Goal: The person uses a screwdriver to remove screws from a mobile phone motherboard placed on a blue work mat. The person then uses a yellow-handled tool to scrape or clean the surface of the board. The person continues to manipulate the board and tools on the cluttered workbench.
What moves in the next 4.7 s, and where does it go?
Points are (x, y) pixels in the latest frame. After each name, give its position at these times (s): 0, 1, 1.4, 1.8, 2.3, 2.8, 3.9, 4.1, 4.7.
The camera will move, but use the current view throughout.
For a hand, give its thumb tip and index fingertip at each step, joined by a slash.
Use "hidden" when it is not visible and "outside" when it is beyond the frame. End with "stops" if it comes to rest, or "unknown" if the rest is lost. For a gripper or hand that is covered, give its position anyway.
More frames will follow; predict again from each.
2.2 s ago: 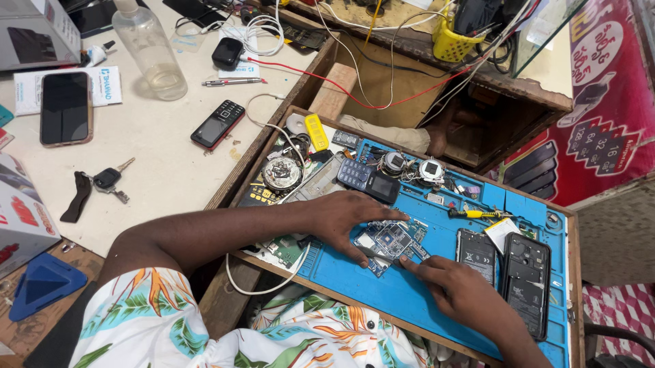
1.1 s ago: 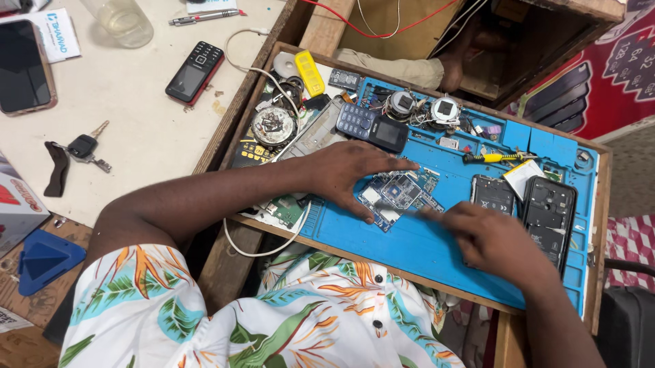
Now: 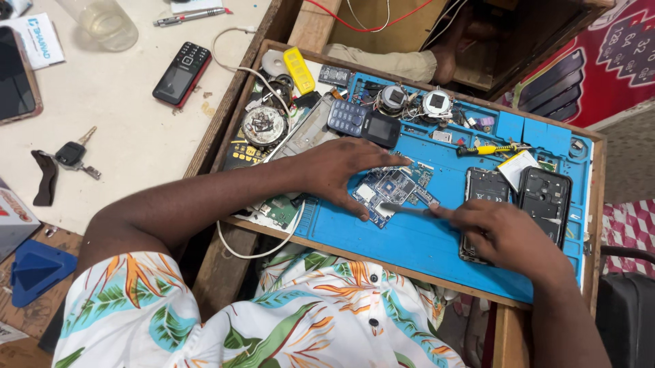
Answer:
grey toothbrush: (422, 213) (447, 200) (451, 209) (452, 206) (445, 202) (425, 205) (410, 219) (425, 194) (402, 193)
right hand: (467, 238)/(430, 204) (480, 228)/(459, 197) (480, 235)/(463, 205) (484, 232)/(468, 205) (470, 224)/(453, 196) (465, 235)/(435, 197) (458, 243)/(421, 211) (459, 227)/(428, 186) (436, 226)/(394, 188)

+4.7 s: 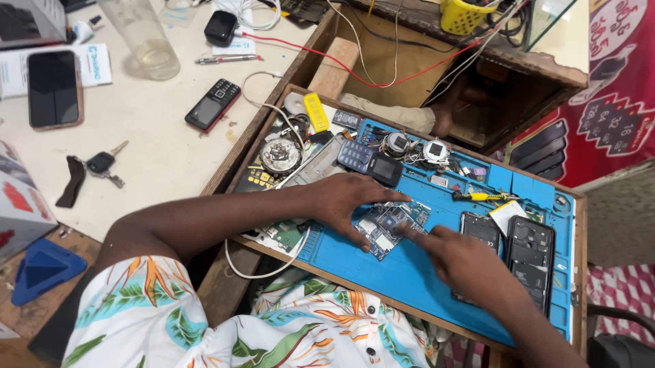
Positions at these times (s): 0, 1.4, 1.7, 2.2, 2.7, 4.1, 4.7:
grey toothbrush: (403, 230) (418, 227) (419, 226) (422, 225) (427, 228) (414, 251) (418, 237)
left hand: (362, 253)/(407, 199) (362, 255)/(404, 200) (363, 254)/(403, 202) (362, 257)/(406, 195) (364, 256)/(407, 196) (365, 253)/(390, 199) (367, 253)/(396, 198)
right hand: (434, 263)/(396, 224) (429, 245)/(412, 217) (433, 247)/(414, 213) (443, 251)/(416, 213) (442, 249)/(418, 220) (435, 263)/(414, 243) (442, 256)/(423, 242)

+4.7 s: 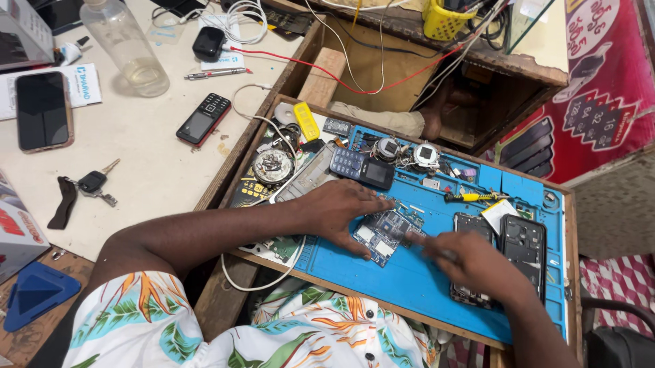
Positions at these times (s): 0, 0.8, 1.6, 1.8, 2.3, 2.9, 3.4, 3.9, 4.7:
grey toothbrush: (413, 240) (423, 230) (409, 229) (422, 222) (409, 228) (414, 252) (403, 249) (410, 240) (421, 228)
left hand: (363, 259)/(390, 202) (364, 260)/(393, 201) (365, 258)/(377, 196) stops
right hand: (438, 259)/(419, 245) (443, 245)/(417, 216) (440, 253)/(408, 219) (450, 249)/(422, 214) (439, 253)/(409, 221) (433, 269)/(407, 248) (433, 266)/(404, 241) (443, 259)/(418, 237) (444, 247)/(423, 222)

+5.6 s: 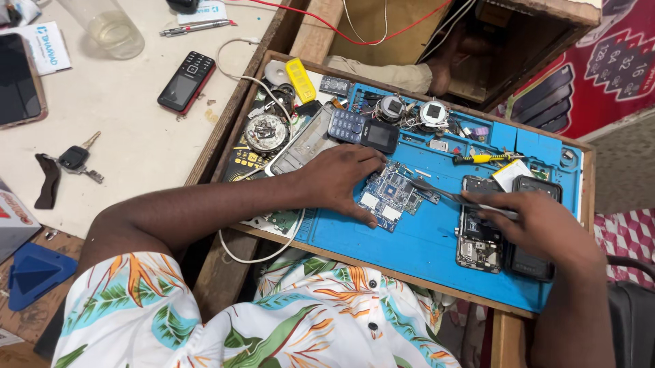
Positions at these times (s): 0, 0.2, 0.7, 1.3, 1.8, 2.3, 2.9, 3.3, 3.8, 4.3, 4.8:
grey toothbrush: (461, 200) (461, 201) (465, 201) (460, 198) (475, 202) (482, 201) (479, 199) (472, 184) (447, 198) (456, 187) (474, 189)
blue phone motherboard with silver shields: (389, 196) (389, 198) (389, 197) (389, 197) (389, 194) (390, 196) (385, 204) (382, 214) (385, 225) stops
teal-green circuit board: (416, 177) (416, 177) (416, 177) (416, 177) (416, 177) (416, 177) (416, 177) (410, 184) (405, 174) (404, 165) (404, 160)
left hand: (370, 227)/(379, 165) (372, 230)/(382, 167) (371, 229)/(379, 166) (371, 230)/(379, 167) (371, 229)/(378, 165) (371, 229)/(379, 166) (369, 240)/(385, 176) (372, 232)/(389, 185) (373, 235)/(401, 193) (377, 229)/(390, 191) (382, 228)/(395, 191)
right hand: (481, 217)/(469, 197) (477, 219)/(464, 195) (488, 219)/(477, 197) (482, 219)/(468, 192) (500, 223)/(489, 201) (513, 226)/(490, 196) (508, 219)/(493, 191) (494, 203)/(487, 183) (488, 220)/(465, 200) (494, 211)/(474, 192) (495, 206)/(486, 186)

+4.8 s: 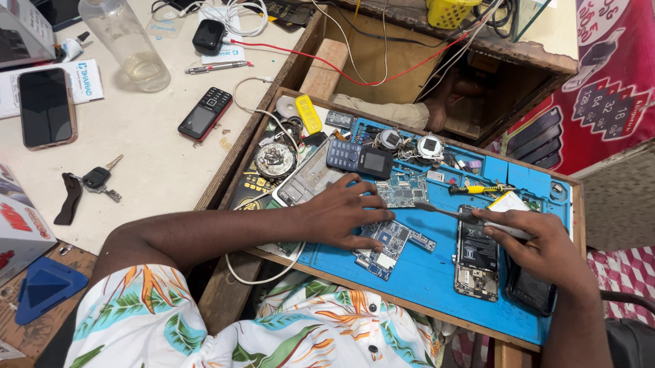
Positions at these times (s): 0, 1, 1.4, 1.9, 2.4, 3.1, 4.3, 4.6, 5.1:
grey toothbrush: (467, 218) (464, 232) (465, 238) (462, 233) (456, 231) (459, 233) (461, 233) (424, 232) (427, 238)
left hand: (379, 252)/(392, 217) (352, 278)/(379, 222) (364, 271)/(381, 213) (364, 272)/(378, 212) (365, 274)/(378, 213) (363, 273)/(377, 214) (364, 269)/(394, 199) (366, 273)/(400, 196) (363, 274)/(396, 201)
right hand: (487, 235)/(478, 215) (483, 243)/(473, 227) (486, 251)/(475, 234) (484, 251)/(466, 230) (484, 248)/(469, 234) (475, 247)/(463, 229) (493, 254)/(479, 235) (460, 257)/(435, 232) (456, 255)/(442, 248)

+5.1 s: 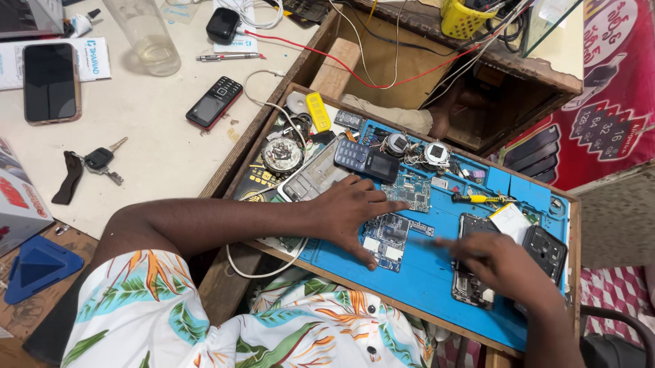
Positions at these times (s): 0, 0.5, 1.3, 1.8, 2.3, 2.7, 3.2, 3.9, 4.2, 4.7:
grey toothbrush: (432, 242) (414, 239) (422, 239) (420, 264) (440, 238) (447, 223) (446, 230) stops
left hand: (367, 274)/(405, 204) (367, 273)/(405, 205) (368, 275)/(406, 207) (369, 271)/(404, 209) (369, 272)/(391, 218) stops
right hand: (459, 261)/(446, 253) (444, 263)/(417, 238) (444, 262)/(422, 238) (448, 277)/(427, 263) (462, 251)/(452, 241) (464, 239)/(458, 224) (455, 248)/(458, 229) (454, 249)/(459, 236) stops

